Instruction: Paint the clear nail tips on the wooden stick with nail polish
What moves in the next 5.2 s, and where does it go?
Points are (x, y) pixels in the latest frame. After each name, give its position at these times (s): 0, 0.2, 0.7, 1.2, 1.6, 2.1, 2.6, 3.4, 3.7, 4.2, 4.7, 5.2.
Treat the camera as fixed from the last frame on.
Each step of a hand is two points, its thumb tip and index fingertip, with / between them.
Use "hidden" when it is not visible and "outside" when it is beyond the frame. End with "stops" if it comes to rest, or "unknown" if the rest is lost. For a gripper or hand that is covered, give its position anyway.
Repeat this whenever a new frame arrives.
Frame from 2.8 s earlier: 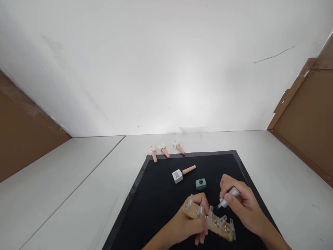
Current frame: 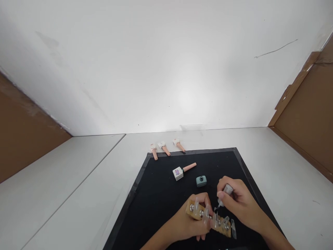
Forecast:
wooden stick with clear nail tips: (210, 219) (210, 219) (209, 218) (209, 218) (209, 219) (204, 219) (202, 222) (201, 222) (201, 222) (202, 219) (202, 220) (201, 223)
silver nail polish brush cap: (225, 195) (223, 202) (225, 196) (222, 200) (222, 196) (224, 187) (225, 187) (220, 199) (218, 206) (224, 199) (220, 203) (225, 192)
left hand: (215, 230)/(208, 217) (218, 230)/(209, 216) (214, 228)/(208, 216) (216, 229)/(207, 215) (219, 229)/(207, 215) (209, 220)/(201, 213) (200, 221)/(197, 214) (200, 223)/(200, 215) (201, 224)/(202, 214) (202, 221)/(200, 213) (201, 221)/(200, 213) (200, 226)/(199, 217)
right hand: (214, 193)/(223, 204) (211, 201)/(221, 210) (215, 191)/(222, 203) (213, 194)/(219, 205) (213, 192)/(221, 204) (220, 186)/(219, 189) (228, 177)/(222, 188) (219, 197)/(215, 204) (219, 205)/(212, 211) (222, 202)/(215, 208) (220, 202)/(215, 207) (222, 191)/(218, 199)

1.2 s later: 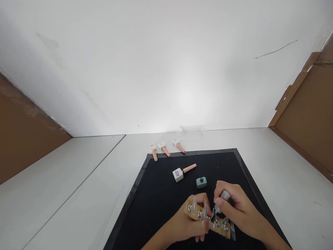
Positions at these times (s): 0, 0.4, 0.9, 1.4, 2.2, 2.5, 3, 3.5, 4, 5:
wooden stick with clear nail tips: (209, 220) (209, 221) (204, 221) (202, 224) (201, 224) (201, 224) (202, 221) (201, 222) (201, 225) (206, 225)
silver nail polish brush cap: (222, 201) (222, 197) (224, 187) (226, 188) (221, 200) (218, 207) (224, 200) (220, 204) (225, 193) (223, 192)
left hand: (216, 231)/(207, 217) (219, 231)/(207, 217) (209, 222)/(201, 215) (200, 223)/(197, 216) (200, 225)/(200, 217) (201, 226)/(201, 216) (201, 223)/(200, 215) (201, 223)/(200, 215) (200, 228)/(199, 219) (209, 228)/(205, 220)
right hand: (213, 195)/(220, 207) (213, 193)/(221, 206) (220, 187)/(219, 190) (228, 177)/(222, 189) (219, 198)/(215, 206) (219, 207)/(212, 213) (222, 203)/(215, 210) (220, 203)/(215, 209) (222, 192)/(219, 200) (220, 190)/(219, 201)

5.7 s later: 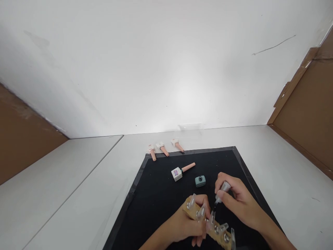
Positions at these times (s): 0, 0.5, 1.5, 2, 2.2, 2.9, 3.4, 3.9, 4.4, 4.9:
wooden stick with clear nail tips: (209, 224) (208, 222) (209, 219) stops
silver nail polish brush cap: (223, 192) (227, 195) (221, 202) (224, 189) (221, 202) (225, 198) (222, 191) (220, 202) (223, 192) (220, 200)
left hand: (213, 228)/(206, 218) (214, 235)/(206, 221) (213, 230)/(208, 217) (211, 229)/(206, 218) (215, 229)/(205, 216) (210, 224)/(201, 216) (211, 225)/(201, 215) (211, 219)/(202, 213) (213, 222)/(203, 214) (212, 226)/(201, 215)
right hand: (213, 190)/(219, 200) (217, 191)/(224, 201) (212, 201)/(219, 208) (215, 189)/(220, 199) (212, 200)/(217, 208) (222, 196)/(218, 203) (219, 190)/(217, 200) (215, 202)/(216, 209) (216, 191)/(218, 201) (217, 198)/(216, 206)

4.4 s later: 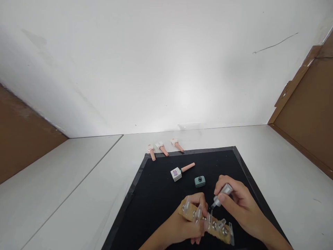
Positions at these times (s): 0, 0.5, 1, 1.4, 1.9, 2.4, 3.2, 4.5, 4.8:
wooden stick with clear nail tips: (206, 222) (205, 223) (203, 222) (201, 223) (201, 222) (201, 222) (201, 225) (184, 203) (184, 207)
silver nail polish brush cap: (223, 195) (220, 205) (224, 194) (222, 204) (223, 195) (219, 206) (224, 197) (216, 184) (225, 172)
left hand: (213, 228)/(202, 218) (211, 231)/(200, 219) (206, 224)/(197, 216) (203, 224)/(197, 216) (202, 226)/(197, 216) (204, 228)/(197, 217) (202, 229)/(196, 219) (197, 197)/(193, 202) (199, 206)/(192, 207)
right hand: (216, 194)/(217, 205) (217, 202)/(215, 211) (219, 192)/(216, 201) (220, 201)/(214, 207) (220, 195)/(214, 200) (220, 205)/(214, 212) (222, 194)/(215, 200) (211, 186)/(210, 184) (220, 170)/(218, 170)

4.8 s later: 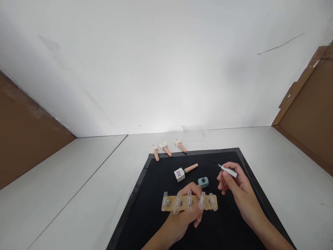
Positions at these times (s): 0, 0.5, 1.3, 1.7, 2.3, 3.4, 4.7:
wooden stick with clear nail tips: (189, 203) (201, 216) (205, 217) (205, 217) (203, 217) (195, 204) (196, 209)
silver nail polish brush cap: (229, 171) (218, 174) (210, 177) (212, 174) (216, 172) (224, 190) (227, 189)
left hand: (204, 202)/(197, 203) (217, 221)/(211, 221) (220, 221)/(214, 221) (221, 222)/(215, 223) (218, 222)/(211, 221) (214, 208)/(203, 205) (214, 210)/(205, 211)
right hand: (224, 169)/(222, 169) (215, 174)/(211, 174) (206, 178)/(203, 179) (209, 176)/(205, 175) (214, 173)/(209, 172) (224, 189)/(216, 196) (225, 187)/(218, 195)

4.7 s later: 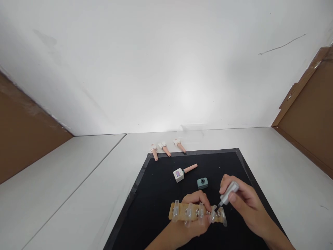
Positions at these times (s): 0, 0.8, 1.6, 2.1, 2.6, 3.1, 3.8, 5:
silver nail polish brush cap: (229, 193) (228, 190) (224, 200) (227, 194) (224, 200) (227, 193) (227, 188) (224, 192)
left hand: (216, 214)/(206, 214) (218, 216)/(207, 215) (213, 219)/(207, 218) (213, 216)/(208, 215) (214, 216)/(207, 217) (212, 218)/(208, 217) (212, 219)/(207, 220) (209, 223)/(201, 217)
right hand: (227, 191)/(220, 199) (224, 190)/(221, 199) (222, 201)/(220, 208) (224, 196)/(221, 203) (220, 201)/(221, 206) (222, 194)/(221, 202) (220, 187)/(223, 196) (225, 189)/(217, 195)

